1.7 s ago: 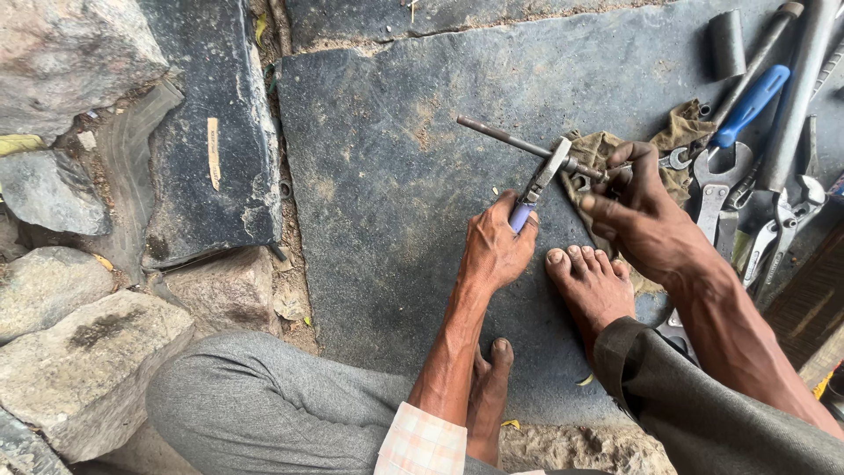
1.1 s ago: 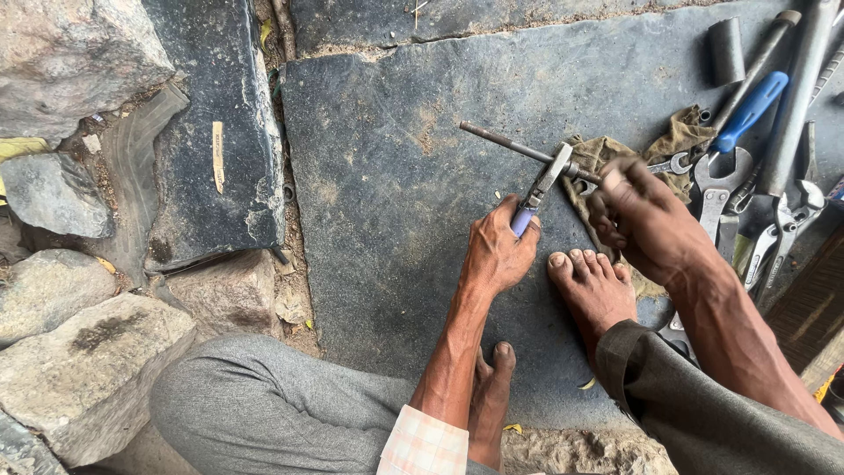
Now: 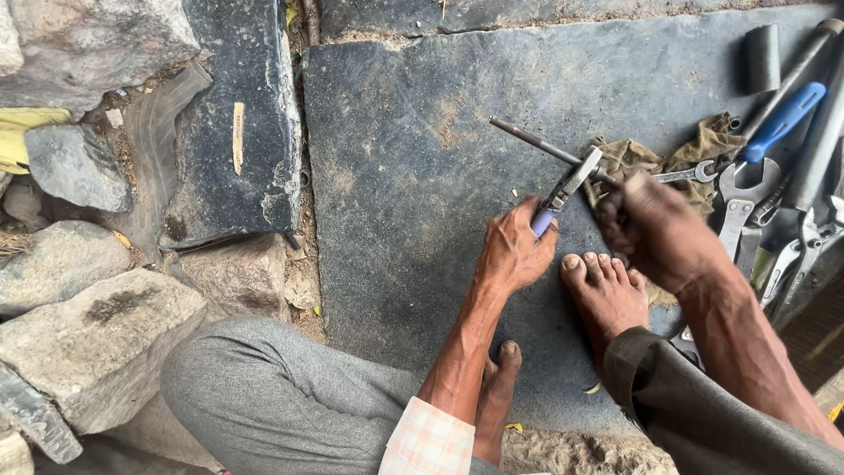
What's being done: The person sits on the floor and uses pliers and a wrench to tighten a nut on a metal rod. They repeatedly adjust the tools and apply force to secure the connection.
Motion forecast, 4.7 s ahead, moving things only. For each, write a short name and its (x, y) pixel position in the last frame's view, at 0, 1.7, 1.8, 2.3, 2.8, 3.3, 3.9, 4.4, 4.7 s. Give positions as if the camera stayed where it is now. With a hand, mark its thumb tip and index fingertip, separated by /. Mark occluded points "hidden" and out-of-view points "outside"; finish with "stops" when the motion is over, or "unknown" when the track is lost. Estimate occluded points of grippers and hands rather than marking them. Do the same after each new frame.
purple-handled pliers: (559, 199) hidden (576, 150) (576, 167) (591, 181) (537, 165) (523, 168) stops
metal rod with nut: (554, 150) hidden (560, 140) (565, 118) (595, 134) (527, 126) (510, 130) stops
small combination wrench: (663, 177) (663, 177) (663, 177) (663, 177) (663, 177) (645, 185) (659, 178) (605, 178) (597, 181)
right hand: (624, 173)/(605, 184) (596, 208)/(602, 197) (629, 189)/(648, 164) (619, 223)/(624, 192) (692, 205)/(697, 156) (629, 189)/(619, 140) (700, 179)/(685, 154) (657, 186)/(649, 161) (647, 182)/(641, 159)

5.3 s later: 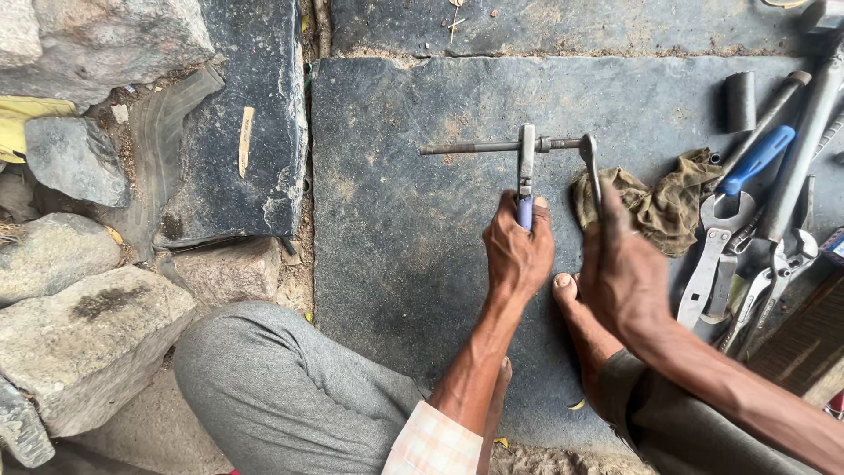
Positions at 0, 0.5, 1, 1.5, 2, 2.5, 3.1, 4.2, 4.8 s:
purple-handled pliers: (525, 182) (589, 231) (548, 192) (517, 183) (563, 209) (543, 191) (537, 194) (542, 210) (541, 211)
metal rod with nut: (505, 146) (606, 183) (542, 152) (508, 146) (568, 165) (540, 150) (532, 155) (548, 162) (541, 176)
small combination wrench: (596, 191) (665, 172) (604, 206) (602, 197) (679, 135) (611, 202) (682, 200) (613, 199) (594, 206)
left hand: (538, 201)/(533, 215) (565, 244)/(553, 227) (556, 212)/(549, 219) (518, 209)/(502, 207) (546, 232)/(534, 213) (559, 214)/(548, 229) (534, 217)/(522, 212) (566, 234)/(549, 250) (554, 236)/(541, 246)
right hand: (602, 216)/(616, 172) (577, 328)/(559, 275) (558, 265)/(560, 248) (563, 283)/(557, 251) (572, 321)/(559, 280) (573, 263)/(581, 243) (586, 335)/(570, 287) (656, 200)/(648, 178) (614, 217)/(617, 214)

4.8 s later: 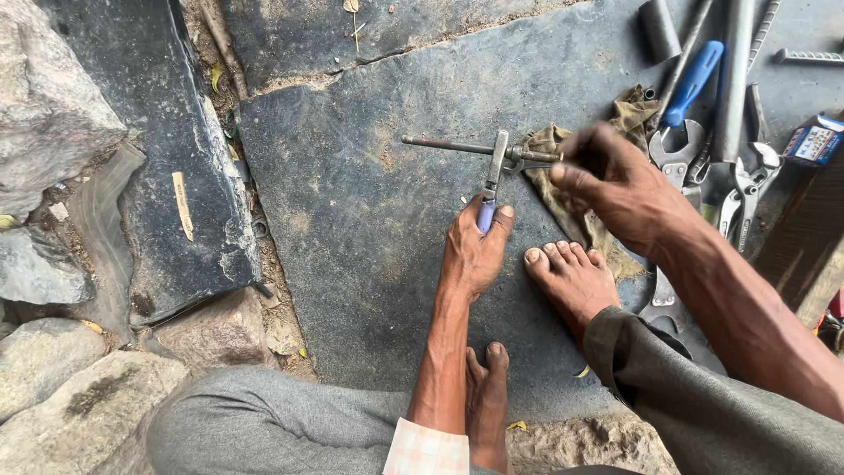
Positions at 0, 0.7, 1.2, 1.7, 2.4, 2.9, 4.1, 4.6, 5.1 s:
purple-handled pliers: (492, 185) (494, 192) (514, 198) (521, 199) (521, 199) (524, 203) (522, 202) (525, 204) (524, 209)
metal rod with nut: (481, 149) (487, 155) (508, 158) (513, 157) (512, 157) (514, 159) (516, 164) stops
left hand: (510, 206)/(503, 219) (507, 211)/(499, 223) (522, 218)/(505, 213) (527, 222)/(514, 226) (528, 220)/(516, 221) (528, 223)/(518, 228) (527, 224)/(518, 227) (532, 225)/(520, 229) (530, 231)/(521, 235)
right hand: (557, 173)/(565, 168) (574, 164)/(566, 162) (543, 192)/(554, 138) (566, 160)/(558, 175) (571, 179)/(567, 164) (566, 172)/(558, 185) (564, 185)/(564, 172) (560, 194)/(567, 185) (557, 176)/(561, 199)

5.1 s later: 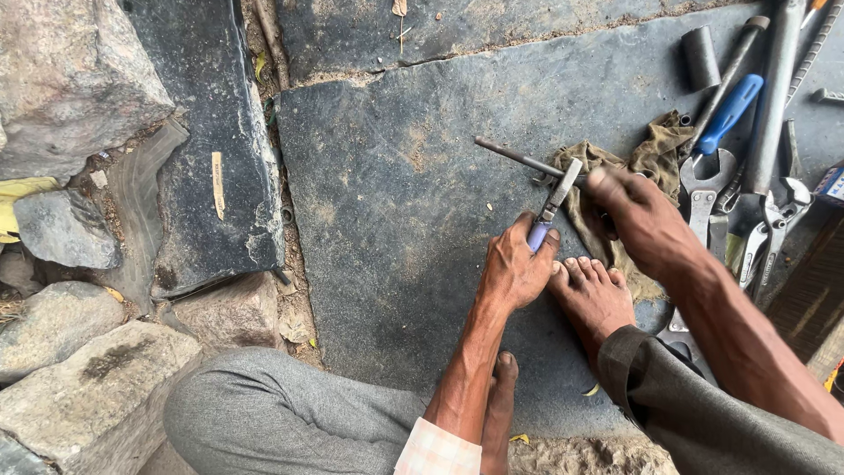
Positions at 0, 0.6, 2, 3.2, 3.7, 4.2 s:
left hand: (553, 233)/(542, 238) (548, 234)/(538, 240) (547, 239)/(536, 243) (547, 235)/(533, 238) (543, 238)/(528, 239) (539, 235)/(522, 231)
right hand: (587, 180)/(588, 204) (575, 203)/(584, 185) (584, 193)/(586, 210) (588, 157)/(557, 202) (590, 193)/(571, 195) (592, 214)/(589, 187)

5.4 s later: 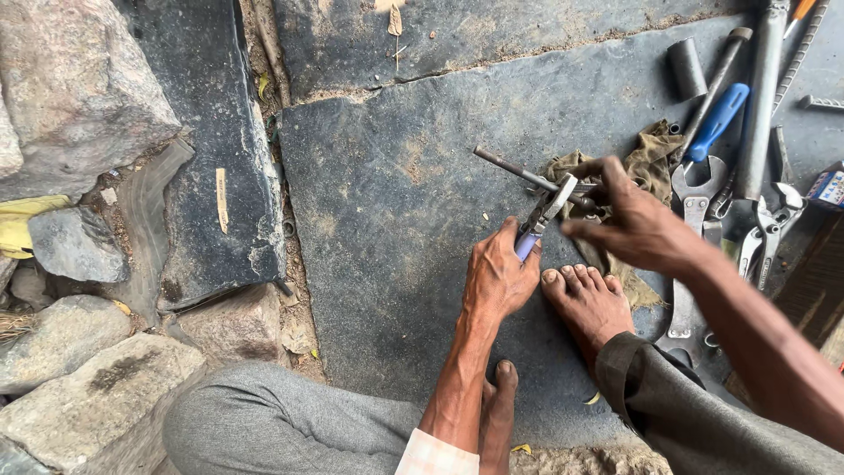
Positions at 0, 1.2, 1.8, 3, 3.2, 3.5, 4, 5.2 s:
left hand: (537, 241)/(515, 224) (546, 244)/(530, 240) (542, 244)/(524, 233) (538, 244)/(520, 230) (541, 248)/(519, 224) (534, 248)/(516, 225) (539, 246)/(516, 223) (542, 246)/(531, 243)
right hand: (564, 225)/(582, 189) (567, 223)/(603, 186) (585, 221)/(577, 207) (561, 231)/(589, 181) (579, 221)/(570, 202) (573, 226)/(589, 188) (579, 229)/(590, 192) (600, 214)/(588, 220)

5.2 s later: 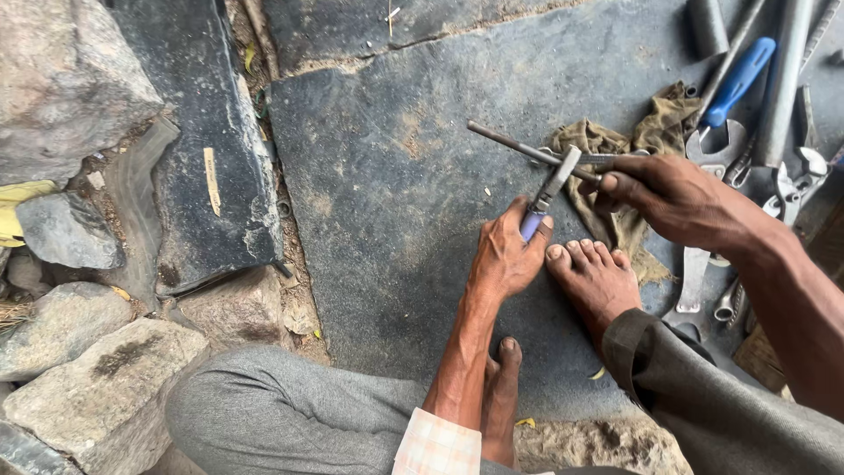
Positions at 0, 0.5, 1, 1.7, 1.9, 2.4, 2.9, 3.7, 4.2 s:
purple-handled pliers: (543, 199) (554, 207) (555, 206) (558, 211) (557, 222) (540, 206) (517, 202) (522, 191) (519, 200)
metal rod with nut: (534, 152) (536, 155) (537, 156) (545, 157) (548, 162) (519, 162) (495, 159) (487, 161) (479, 173)
small combination wrench: (593, 158) (593, 158) (593, 158) (593, 158) (593, 158) (593, 158) (583, 162) (579, 256) (571, 251)
left hand: (546, 220)/(534, 217) (551, 230)/(547, 211) (554, 227)/(543, 222) (555, 231)/(541, 211) (552, 233)/(537, 200) (543, 227)/(533, 230) (489, 196)/(541, 226) (516, 204)/(533, 216) (519, 215)/(524, 218)
right hand: (608, 185)/(595, 191) (594, 182)/(578, 185) (569, 190)/(616, 101) (599, 207)/(592, 201) (611, 212)/(610, 212) (559, 201)/(564, 175) (596, 156)/(579, 122) (589, 225)/(560, 242) (582, 213)/(568, 246)

